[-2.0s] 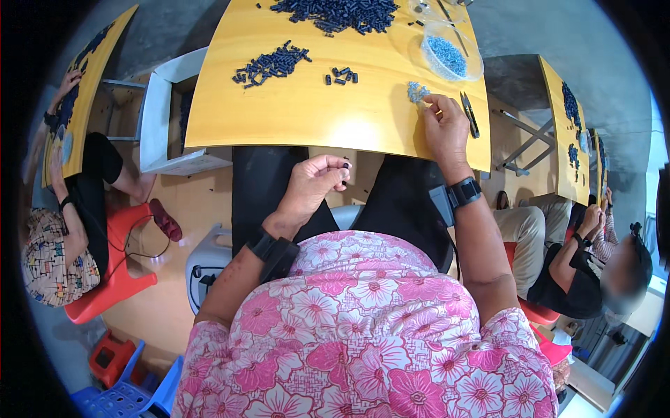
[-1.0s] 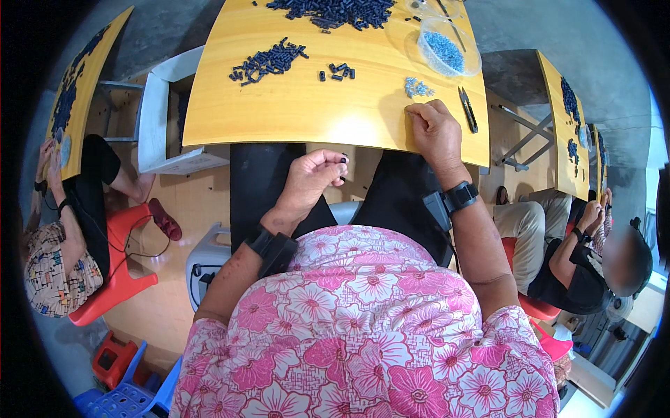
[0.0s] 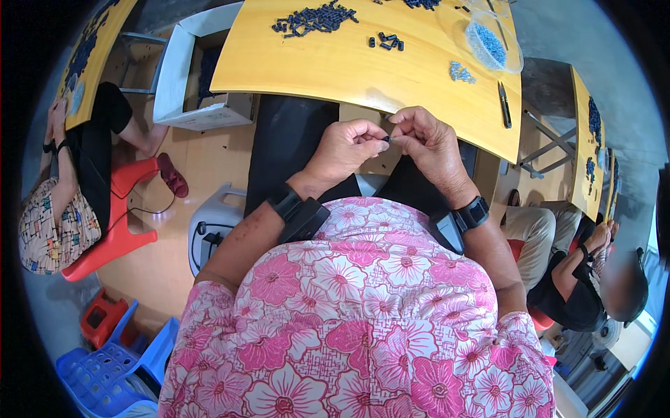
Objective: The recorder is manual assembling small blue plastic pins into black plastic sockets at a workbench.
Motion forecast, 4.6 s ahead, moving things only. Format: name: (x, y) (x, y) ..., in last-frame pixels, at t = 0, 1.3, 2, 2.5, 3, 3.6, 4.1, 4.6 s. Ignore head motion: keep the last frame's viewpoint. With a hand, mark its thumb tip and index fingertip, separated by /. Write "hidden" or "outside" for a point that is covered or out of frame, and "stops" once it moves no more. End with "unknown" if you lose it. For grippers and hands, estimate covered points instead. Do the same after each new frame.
black plastic socket: hidden hidden hidden hidden (360, 23) (377, 28) (404, 120) (391, 128)
right hand: (398, 139)/(395, 125) (397, 143)/(393, 132) (398, 124)/(388, 113) (372, 24)/(376, 21) (368, 21)/(370, 23) (384, 31)/(375, 25) (409, 125)/(402, 115) (398, 129)/(389, 121)

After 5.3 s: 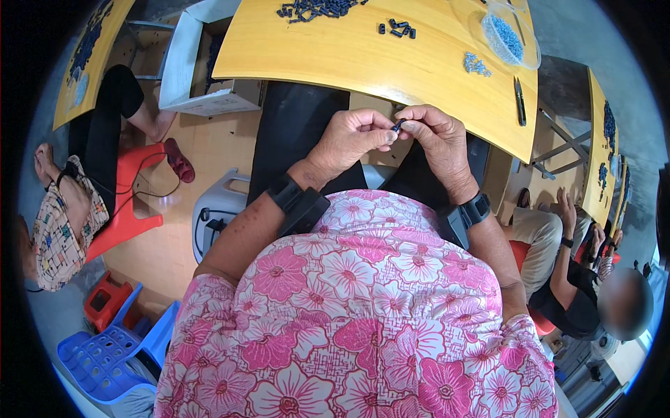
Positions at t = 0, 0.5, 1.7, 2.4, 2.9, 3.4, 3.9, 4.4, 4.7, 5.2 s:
right hand: (409, 125)/(400, 118) (405, 131)/(401, 121) (403, 135)/(398, 126) (408, 125)/(398, 124) (404, 127)/(397, 126) (404, 137)/(392, 127) (414, 114)/(399, 118) (401, 118)/(388, 137) (399, 124)/(388, 134) (394, 136)/(388, 129)

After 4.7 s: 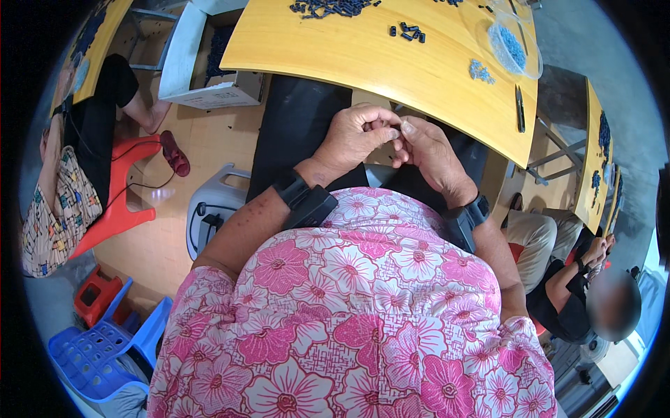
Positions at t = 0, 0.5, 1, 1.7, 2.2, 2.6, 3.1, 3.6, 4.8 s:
black plastic socket: (397, 127) (395, 130) (392, 132) (559, 149) hidden hidden hidden hidden hidden
black plastic socket: (393, 31) (393, 31) (393, 31) (393, 31) (393, 31) (393, 31) (394, 35) (405, 88) (399, 123)
left hand: (393, 134)/(398, 123) (403, 140)/(405, 129) (402, 138)/(403, 132) (388, 128)/(394, 120) (389, 137)/(398, 125) (390, 135)/(401, 124) (396, 131)/(404, 124) (385, 111)/(399, 119) (393, 130)/(400, 124)
right hand: (404, 126)/(392, 135) (398, 137)/(392, 130) (395, 134)/(392, 132) (557, 155)/(556, 144) (532, 158)/(540, 151) (459, 76)/(455, 61) (397, 46)/(399, 35) (409, 99)/(407, 82) (407, 126)/(397, 131)

